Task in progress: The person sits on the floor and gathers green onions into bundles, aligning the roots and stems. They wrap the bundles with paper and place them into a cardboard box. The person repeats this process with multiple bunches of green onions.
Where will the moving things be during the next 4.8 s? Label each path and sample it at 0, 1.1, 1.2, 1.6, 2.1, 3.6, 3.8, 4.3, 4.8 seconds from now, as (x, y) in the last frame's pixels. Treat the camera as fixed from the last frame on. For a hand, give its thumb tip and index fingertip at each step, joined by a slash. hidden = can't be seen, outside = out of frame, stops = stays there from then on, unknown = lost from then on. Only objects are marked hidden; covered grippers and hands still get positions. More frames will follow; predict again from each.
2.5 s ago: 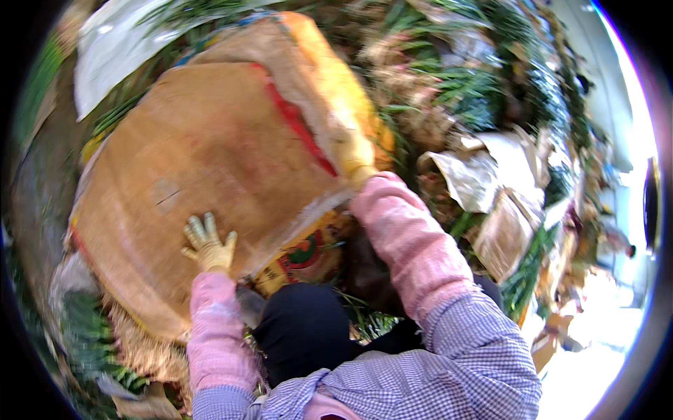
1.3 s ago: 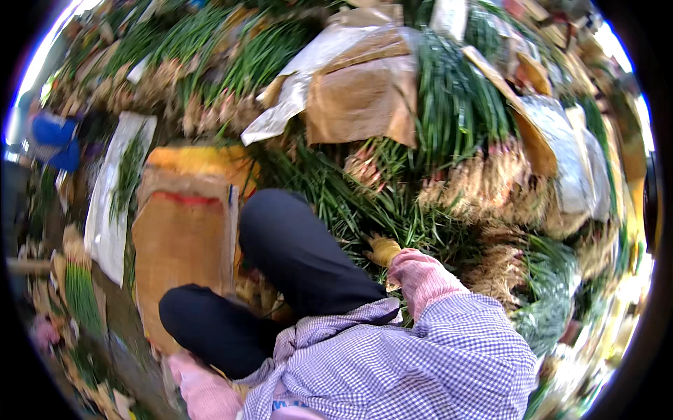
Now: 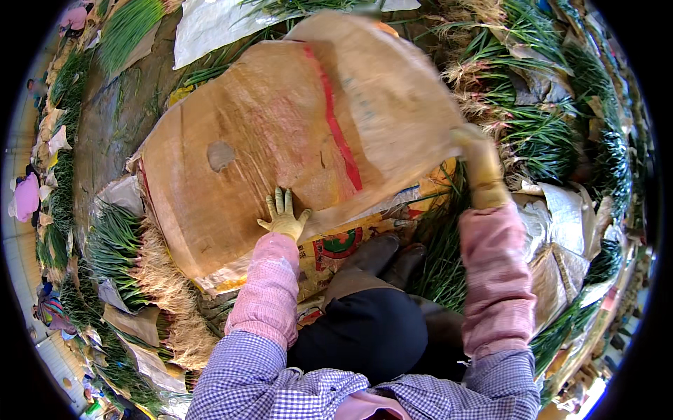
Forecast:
brown paper sack: (305, 142) outside hidden (227, 135) (253, 151) (461, 274) stops
left hand: (308, 212)/(287, 190) outside (101, 56)/(94, 25) (206, 236)/(205, 220) (279, 244)/(274, 228) (498, 341)/(503, 331) (508, 337)/(512, 328) (488, 359)/(482, 358) (477, 372)/(477, 369)

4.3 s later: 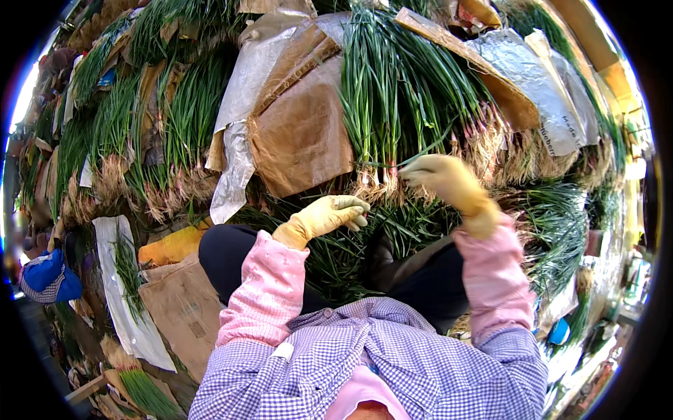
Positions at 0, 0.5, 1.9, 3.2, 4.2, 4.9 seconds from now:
bunch of green onions: hidden hidden (365, 206) (321, 197) (290, 208) (320, 194)
left hand: (360, 211)/(367, 210) (363, 236)/(372, 226) (354, 253)/(374, 244) (308, 237)/(331, 224) (287, 231)/(306, 229) (333, 222)/(343, 227)
right hand: (412, 174)/(409, 172) (386, 177)/(393, 163) (363, 208)/(338, 207) (354, 248)/(359, 230) (354, 248)/(357, 247) (341, 218)/(330, 203)

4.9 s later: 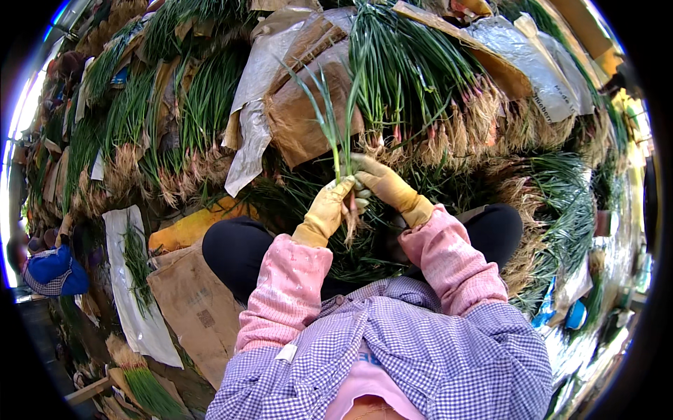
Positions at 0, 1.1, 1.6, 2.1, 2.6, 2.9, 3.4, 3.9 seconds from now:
bunch of green onions: (334, 152) (325, 161) (327, 150) (326, 134) (331, 133) (346, 146) (305, 134) (303, 128)
single green onion: (349, 142) (347, 144) (457, 144) hidden hidden hidden hidden hidden
left hand: (348, 178)/(357, 184) (345, 183)/(352, 189) (349, 175)/(361, 179) (347, 153)/(361, 154) (355, 156)/(365, 157) (373, 176)/(380, 187) (325, 163)/(338, 165) (330, 149)/(337, 141)
right hand: (355, 174)/(345, 161) (360, 170)/(365, 178) (455, 141)/(446, 139) (499, 149)/(497, 140) (388, 160)/(390, 158) (371, 158)/(363, 165) (371, 181)/(382, 180) (377, 215)/(373, 208)

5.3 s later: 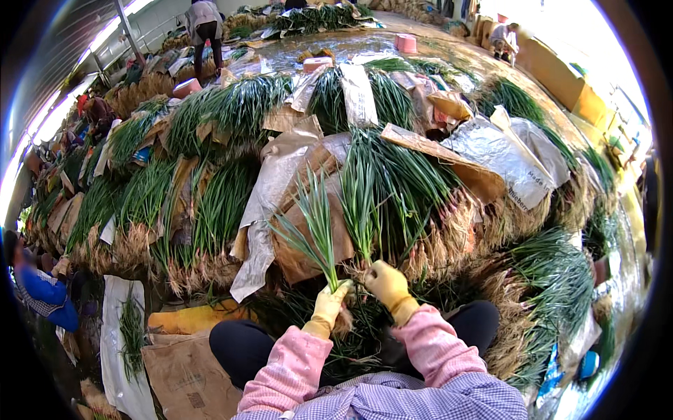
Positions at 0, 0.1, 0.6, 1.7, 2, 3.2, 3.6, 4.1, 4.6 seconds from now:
bunch of green onions: (326, 262) (333, 263) (318, 268) (301, 272) (333, 279) (273, 279) (304, 271) (316, 282) (313, 285)
left hand: (346, 284)/(348, 284) (351, 283)/(351, 283) (327, 289)/(331, 292) (329, 297)/(329, 294) (353, 308)/(351, 306) (270, 308)/(286, 291) (324, 293)/(328, 285) (335, 310)/(338, 306) (338, 316)/(337, 313)
right hand: (367, 279)/(370, 274) (361, 305)/(364, 297) (383, 302)/(382, 299) (375, 279)/(374, 278) (375, 299)/(375, 301) (377, 294)/(379, 293) (376, 270)/(379, 266) (351, 294)/(346, 300) (340, 290)/(337, 294)

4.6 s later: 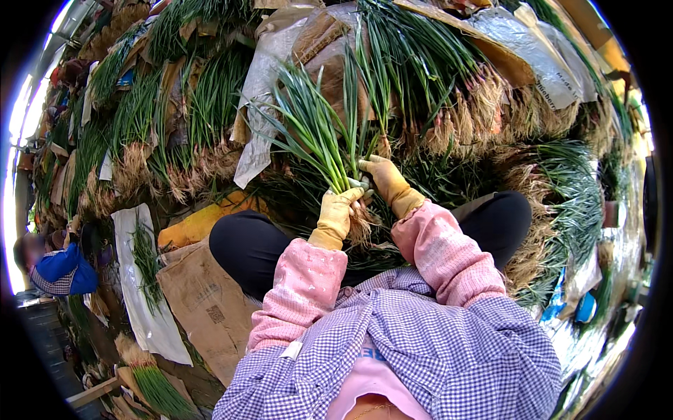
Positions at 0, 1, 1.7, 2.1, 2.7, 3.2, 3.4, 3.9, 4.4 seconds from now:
bunch of green onions: (328, 155) (327, 145) (316, 148) (330, 153) (321, 150) (347, 127) (363, 122) (339, 136) (354, 138)
single green onion: hidden hidden hidden hidden (384, 87) (568, 135) (574, 203) hidden hidden
left hand: (359, 191)/(357, 187) (360, 175)/(358, 169) (356, 185)/(355, 176) (361, 184)/(359, 175) (346, 180)/(349, 165) (371, 164)/(371, 146) (386, 165)/(386, 149) (364, 163)/(365, 156) (383, 171)/(382, 168)
right hand: (358, 161)/(355, 167) (390, 184)/(390, 178) (375, 147)/(376, 153) (364, 185)/(371, 180) (376, 129)/(377, 136) (561, 174)/(553, 168) (551, 215)/(554, 218) (412, 134)/(419, 130) (392, 183)/(390, 189)

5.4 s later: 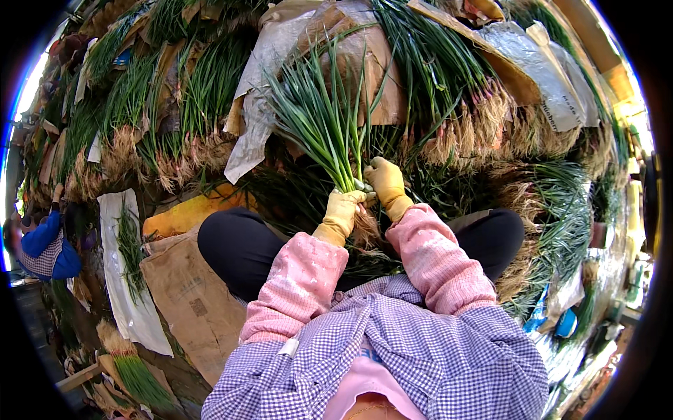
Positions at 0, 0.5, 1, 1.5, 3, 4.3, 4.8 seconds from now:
bunch of green onions: (334, 155) (338, 152) (341, 137) (342, 145) (344, 147) (348, 159) (288, 130)
left hand: (364, 193)/(364, 188) (354, 188)/(365, 172) (369, 163)/(371, 155) (366, 179)/(367, 172) (365, 177)/(369, 166) (375, 196)/(376, 186) (320, 169)/(316, 136)
right hand: (369, 167)/(373, 165) (384, 179)/(380, 166) (398, 149)/(402, 152) (394, 156)/(387, 161) (416, 135)/(428, 137) (382, 160)/(371, 162) (377, 132)/(382, 115)

